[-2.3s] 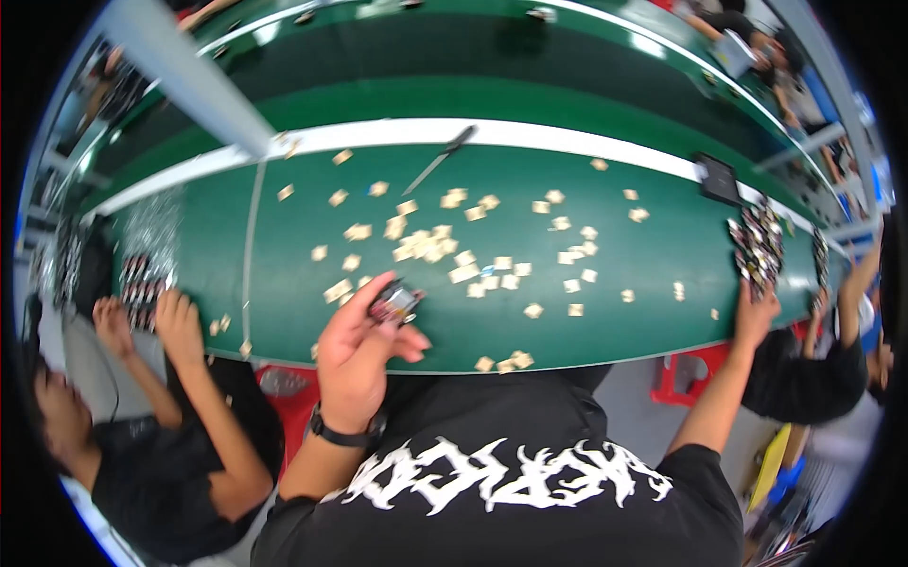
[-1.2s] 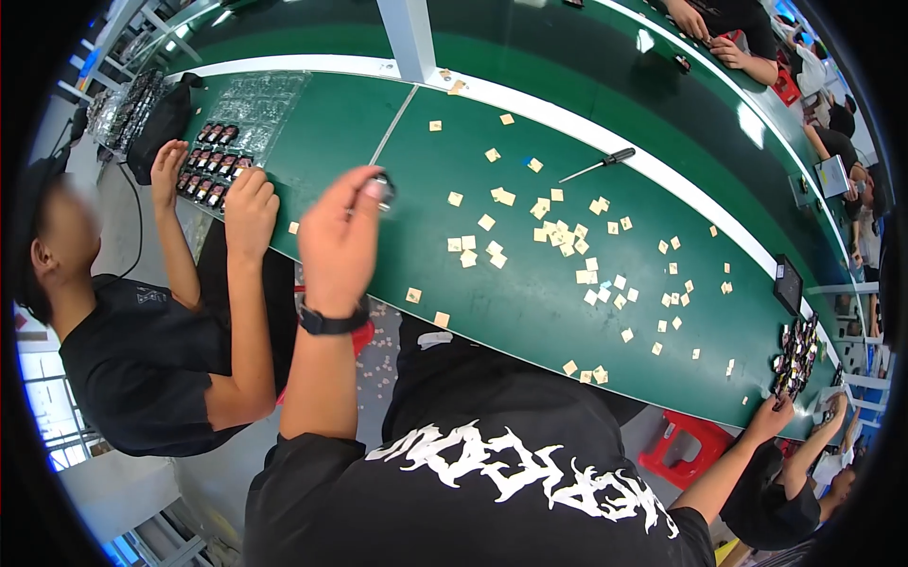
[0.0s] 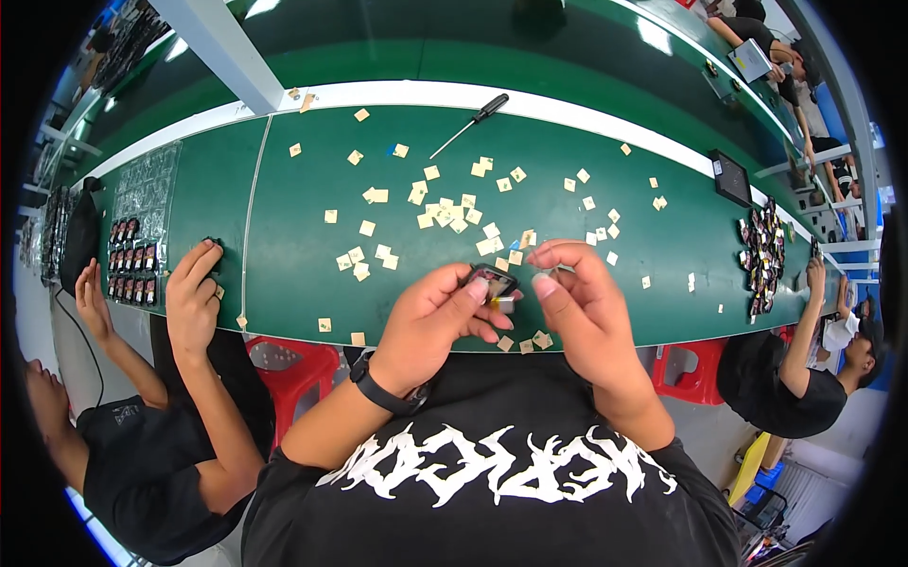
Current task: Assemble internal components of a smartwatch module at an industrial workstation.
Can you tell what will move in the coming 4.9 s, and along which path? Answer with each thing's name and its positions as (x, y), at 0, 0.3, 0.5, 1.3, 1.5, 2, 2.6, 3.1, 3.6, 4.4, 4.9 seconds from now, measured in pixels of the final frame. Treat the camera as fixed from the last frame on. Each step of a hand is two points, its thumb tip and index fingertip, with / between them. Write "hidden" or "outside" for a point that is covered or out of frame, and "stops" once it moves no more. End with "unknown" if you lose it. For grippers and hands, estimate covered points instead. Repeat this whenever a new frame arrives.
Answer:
metal tweezers: (550, 271) (537, 295) (554, 291) (522, 296) (523, 296) (554, 304) (558, 294) (546, 304) (547, 294) hidden hidden
left hand: (481, 285)/(501, 276) (480, 286)/(493, 294) (483, 288)/(492, 278) (490, 297)/(498, 268) (490, 296)/(499, 270) (483, 293)/(490, 271) (489, 302)/(487, 281) (486, 305)/(489, 284) (489, 305)/(492, 279) (484, 295)/(490, 267) (490, 301)/(493, 272)
right hand: (536, 284)/(543, 257) (525, 299)/(549, 317) (535, 302)/(558, 317) (538, 313)/(542, 305) (538, 312)/(542, 304) (528, 305)/(525, 303) (518, 299)/(518, 295) (507, 302)/(505, 296) (507, 294)/(509, 293) (646, 251)/(646, 248) (748, 281)/(770, 289)

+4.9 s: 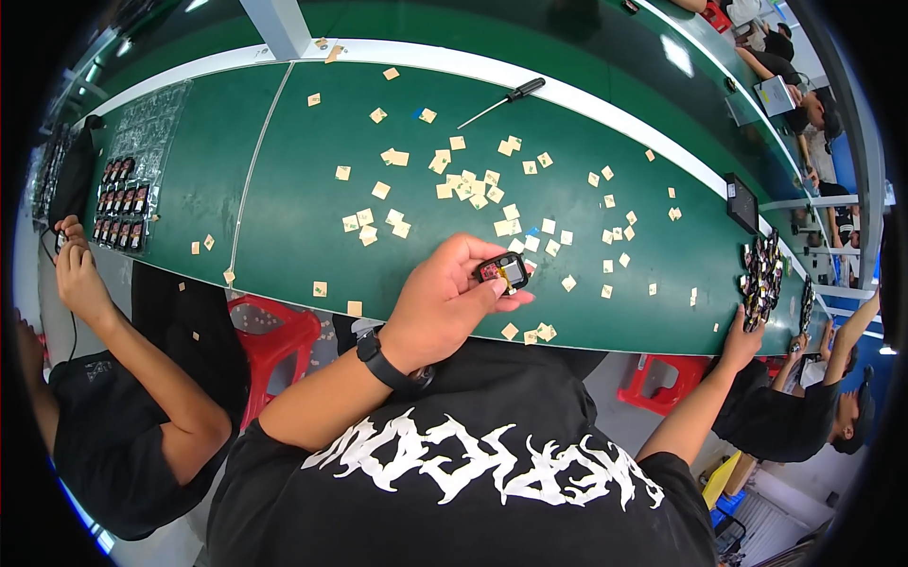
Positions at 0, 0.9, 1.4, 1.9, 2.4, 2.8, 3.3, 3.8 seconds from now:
black smartwatch module: (501, 272) (507, 282) (517, 301) (549, 358) (536, 349) (526, 355) stops
black smartwatch module: hidden hidden (598, 286) (541, 268) stops
metal tweezers: hidden hidden hidden hidden (602, 370) (629, 405) (561, 384) (547, 379)
left hand: (500, 286)/(506, 256) (485, 302)/(514, 269) (491, 326)/(525, 248) (511, 383)/(566, 302) (506, 376)/(557, 296) (501, 366)/(543, 306) (499, 357)/(542, 312) (506, 352)/(540, 314)
right hand: (741, 306)/(761, 318) (742, 332)/(746, 336) (585, 312)/(607, 294) (538, 296)/(552, 274) (560, 372)/(612, 362) (565, 428)/(626, 385) (588, 391)/(601, 371) (573, 392)/(579, 366)

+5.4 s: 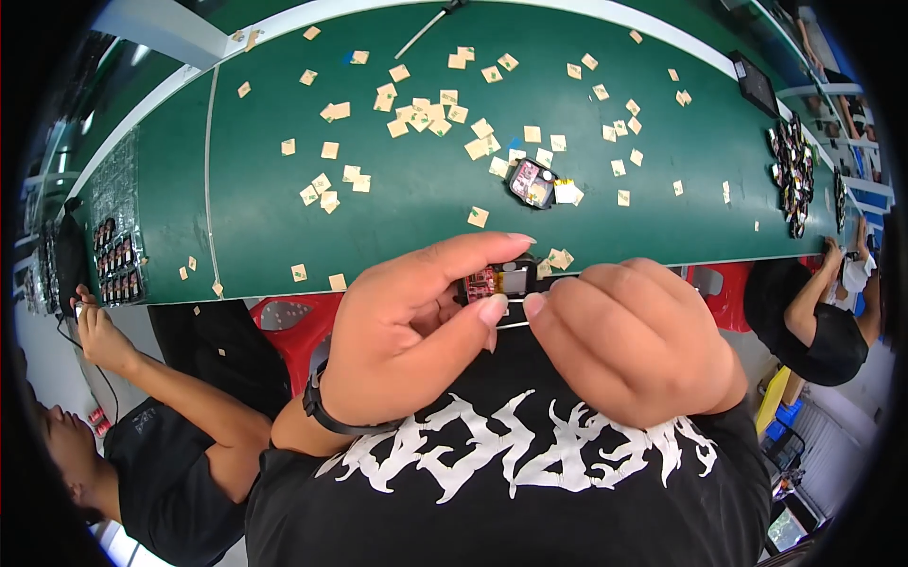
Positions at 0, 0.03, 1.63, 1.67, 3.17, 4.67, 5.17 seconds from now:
black smartwatch module: (499, 282) (489, 275) (170, 210) (168, 212) hidden hidden hidden
black smartwatch module: (533, 183) (533, 183) (545, 208) (543, 209) (487, 212) (483, 207) (475, 198)
metal tweezers: (519, 312) (517, 306) hidden hidden (523, 229) (553, 216) (537, 191)
left hand: (476, 295)/(507, 242) (470, 288)/(495, 234) (164, 210)/(156, 205) (164, 209)/(155, 207) (480, 223)/(485, 198) (484, 220)/(489, 190) (475, 218)/(481, 178)
right hand: (572, 336)/(563, 311) (572, 330)/(563, 306) (538, 236)/(560, 187) (535, 238)/(557, 188) (533, 242)/(539, 228) (512, 215)/(510, 206) (495, 201)/(492, 204)

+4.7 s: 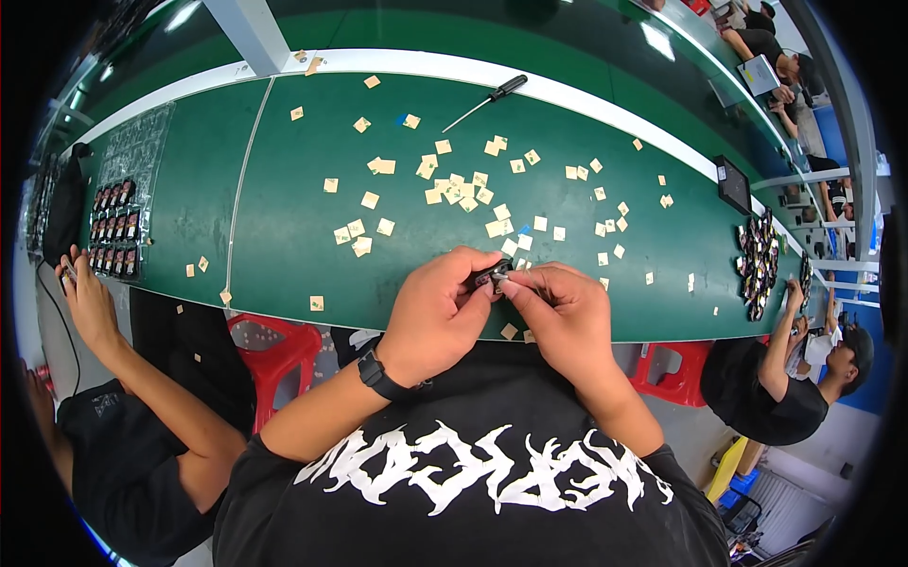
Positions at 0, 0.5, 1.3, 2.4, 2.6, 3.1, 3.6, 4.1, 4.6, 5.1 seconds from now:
black smartwatch module: (491, 276) (484, 268) (486, 283) (486, 279) (490, 282) (428, 258) (206, 200) hidden hidden hidden
metal tweezers: (545, 292) (535, 269) hidden (562, 307) hidden hidden hidden hidden hidden (552, 349)
left hand: (487, 287)/(495, 263) (481, 284)/(491, 251) (481, 294)/(499, 262) (473, 290)/(495, 249) (474, 298)/(500, 255) (416, 270)/(426, 238) (205, 204)/(197, 191) (315, 241)/(258, 152) (486, 534)/(326, 401) (508, 258)/(522, 228)
right hand: (512, 287)/(511, 279) (499, 273)/(495, 274) (489, 291)/(512, 282) (551, 321)/(559, 281) (604, 319)/(609, 323) (735, 299)/(747, 304) (744, 291)/(750, 293) (742, 297)/(748, 287) (740, 302)/(747, 293) (554, 308)/(556, 291)

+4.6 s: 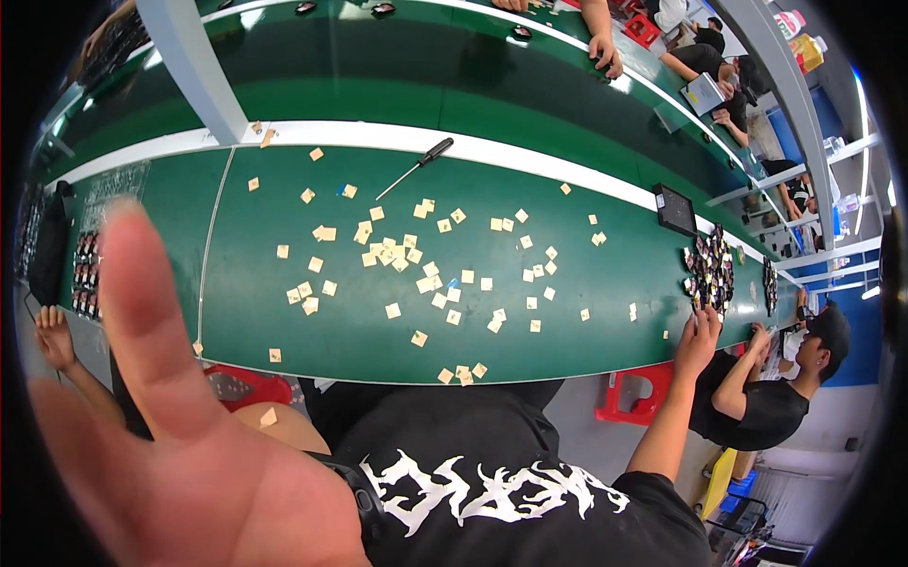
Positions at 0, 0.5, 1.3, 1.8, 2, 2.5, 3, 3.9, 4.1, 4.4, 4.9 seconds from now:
black smartwatch module: hidden (460, 321) (424, 307) (431, 306) (430, 307) (427, 311) (426, 314) (426, 313) (427, 314) (427, 314) (426, 307)
metal tweezers: hidden (485, 390) (483, 341) (462, 334) (464, 335) (493, 345) (488, 326) (476, 324) (475, 322) (473, 310) (469, 320)
left hand: (369, 519)/(242, 399) (432, 312)/(448, 284) (416, 304)/(413, 274) (423, 315)/(420, 293) (421, 313)/(422, 281) (421, 319)/(424, 290) (422, 322)/(419, 302) (427, 326)/(421, 303) (424, 328)/(420, 306) (424, 327)/(422, 307) (419, 320)/(425, 285)
right hand: (694, 319)/(699, 309) (485, 353)/(481, 338) (466, 345)/(472, 334) (456, 341)/(471, 332) (455, 340)/(468, 333) (458, 345)/(473, 328) (456, 328)/(452, 320) (441, 324)/(441, 317) (438, 318)/(442, 314) (437, 309)/(452, 304) (458, 319)/(457, 307)

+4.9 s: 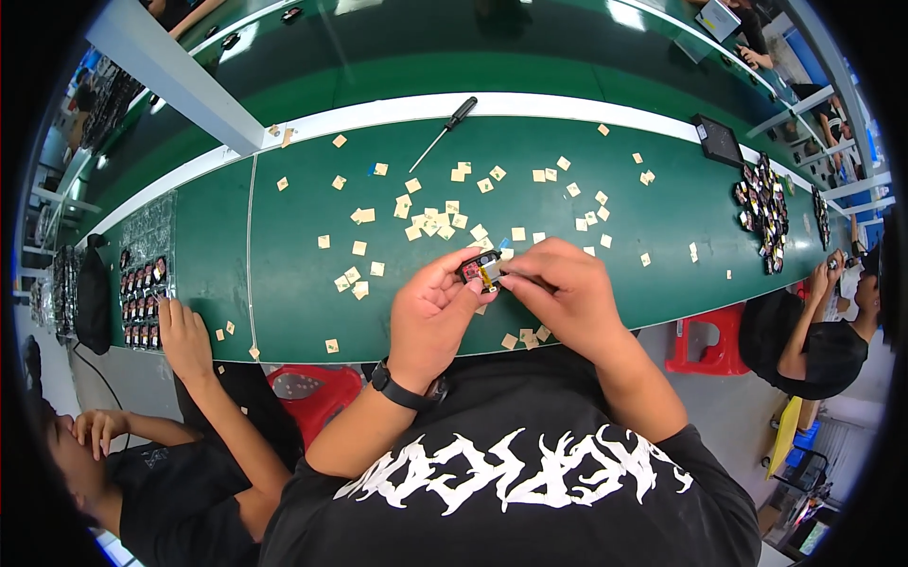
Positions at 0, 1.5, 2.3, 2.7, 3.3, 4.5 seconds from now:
black smartwatch module: (481, 269) (531, 308) (489, 374) (484, 383) (499, 419) (236, 267)
metal tweezers: (528, 278) hidden (542, 383) (530, 392) (526, 411) hidden
left hand: (475, 284)/(477, 248) (500, 322)/(519, 270) (486, 376)/(516, 320) (483, 375)/(507, 325) (486, 390)/(507, 343) (232, 277)/(223, 258)
right hand: (516, 278)/(514, 266) (679, 300)/(692, 315) (580, 375)/(574, 364) (564, 389)/(560, 375) (561, 406)/(562, 398) (755, 276)/(768, 273)

